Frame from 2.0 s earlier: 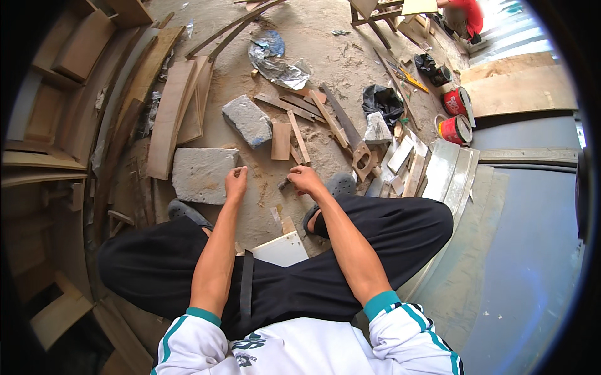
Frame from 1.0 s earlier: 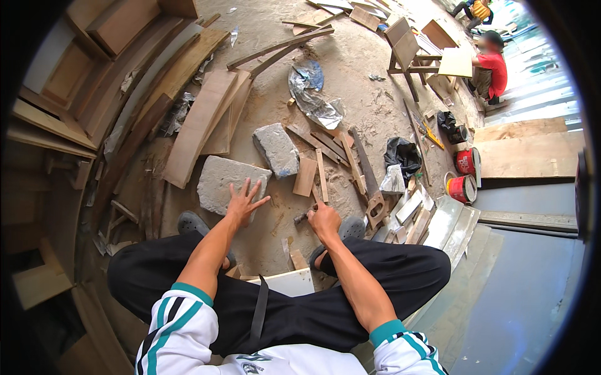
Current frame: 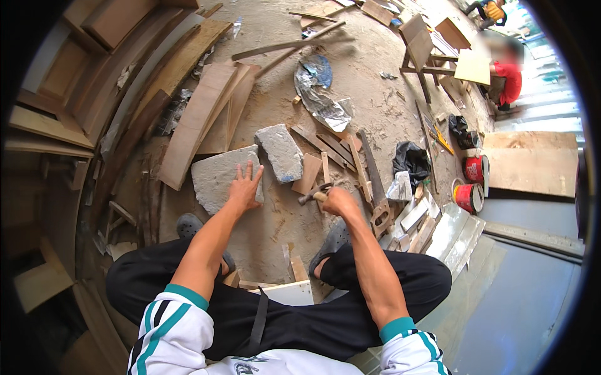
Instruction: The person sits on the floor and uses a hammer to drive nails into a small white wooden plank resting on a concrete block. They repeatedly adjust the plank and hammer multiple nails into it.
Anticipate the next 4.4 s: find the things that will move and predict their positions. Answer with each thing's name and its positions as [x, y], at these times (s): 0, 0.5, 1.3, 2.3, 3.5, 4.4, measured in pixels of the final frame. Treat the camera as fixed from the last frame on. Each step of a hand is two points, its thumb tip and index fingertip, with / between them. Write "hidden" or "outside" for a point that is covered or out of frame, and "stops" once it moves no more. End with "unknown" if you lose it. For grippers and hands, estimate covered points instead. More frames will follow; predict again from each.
claw hammer with wooden handle: [320, 196] [323, 172] [325, 171] [328, 171] [324, 179] [318, 223]
long dark wooden strip: [291, 45] [291, 45] [291, 45] [302, 43] [261, 157] [228, 187]
stack of plywood boards: [207, 117] [207, 117] [188, 102] stops
left hand: [260, 206]/[262, 167] [250, 153]/[231, 131] [203, 138]/[205, 108] [267, 71]/[263, 55] [224, 182]/[208, 178] [196, 193]/[189, 183]
right hand: [325, 203]/[330, 202] [325, 177]/[335, 174] [327, 176]/[334, 169] [330, 177]/[335, 173] [324, 189]/[330, 185] [320, 232]/[320, 233]

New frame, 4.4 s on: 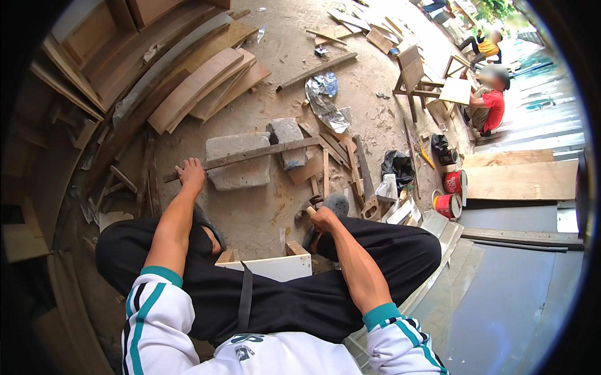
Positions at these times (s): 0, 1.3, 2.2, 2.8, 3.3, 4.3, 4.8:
claw hammer with wooden handle: [312, 211] [305, 203] [289, 180] [300, 188] [289, 188] [293, 188] [321, 202]
left hand: [200, 172]/[194, 162] [260, 155]/[256, 146] [255, 148]/[247, 136] [254, 147]/[246, 136] [255, 147]/[246, 136] [256, 146]/[247, 136] [262, 165]/[259, 155]
right hand: [313, 220]/[313, 221] [301, 209]/[305, 219] [284, 185]/[288, 191] [286, 185]/[289, 190] [282, 192]/[286, 196] [286, 197]/[289, 204] [316, 214]/[323, 221]

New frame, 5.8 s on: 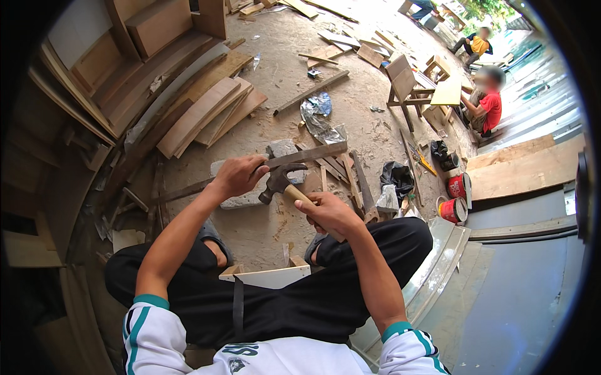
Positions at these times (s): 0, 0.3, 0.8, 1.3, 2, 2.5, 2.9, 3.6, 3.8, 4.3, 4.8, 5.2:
claw hammer with wooden handle: [295, 193] [296, 187] [297, 195] [293, 168] [253, 174] [264, 184] [266, 189] [259, 188] [257, 189] [257, 189] [271, 188] [269, 190]
long dark wooden strip: [252, 171] [257, 174] [262, 193] [278, 187] [274, 198] [280, 207] [281, 210] [271, 202] [270, 204] [270, 204] [267, 199] [267, 199]
left hand: [267, 168]/[264, 163] [278, 166]/[271, 165] [290, 196]/[278, 178] [293, 182]/[274, 163] [274, 183]/[266, 181] [278, 193]/[270, 196] [278, 200]/[269, 202] [247, 169]/[236, 155] [248, 172]/[236, 156] [244, 173]/[236, 157] [288, 191]/[281, 182] [271, 200]/[272, 181]
right hand: [298, 202]/[305, 216] [295, 192]/[299, 206] [299, 199]/[298, 203] [297, 166]/[295, 170] [254, 172]/[258, 169] [264, 183]/[271, 183] [267, 186]/[273, 186] [266, 193]/[269, 192] [266, 193]/[268, 192] [264, 191]/[267, 189] [242, 175]/[254, 166] [258, 192]/[260, 188]

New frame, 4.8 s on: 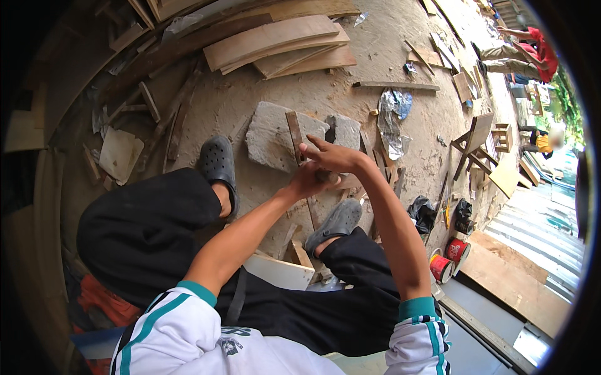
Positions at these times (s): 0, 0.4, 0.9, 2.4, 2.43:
claw hammer with wooden handle: [319, 172] [317, 175] [306, 169] [321, 193] [322, 194]
left hand: [334, 184]/[331, 167] [312, 184]/[322, 162] [325, 94]/[341, 92] [307, 119]/[306, 119] [291, 118]/[287, 123]
right hand: [301, 146]/[312, 136] [309, 175]/[311, 169] [296, 167]/[305, 161] [312, 184]/[311, 182] [313, 184]/[312, 182]

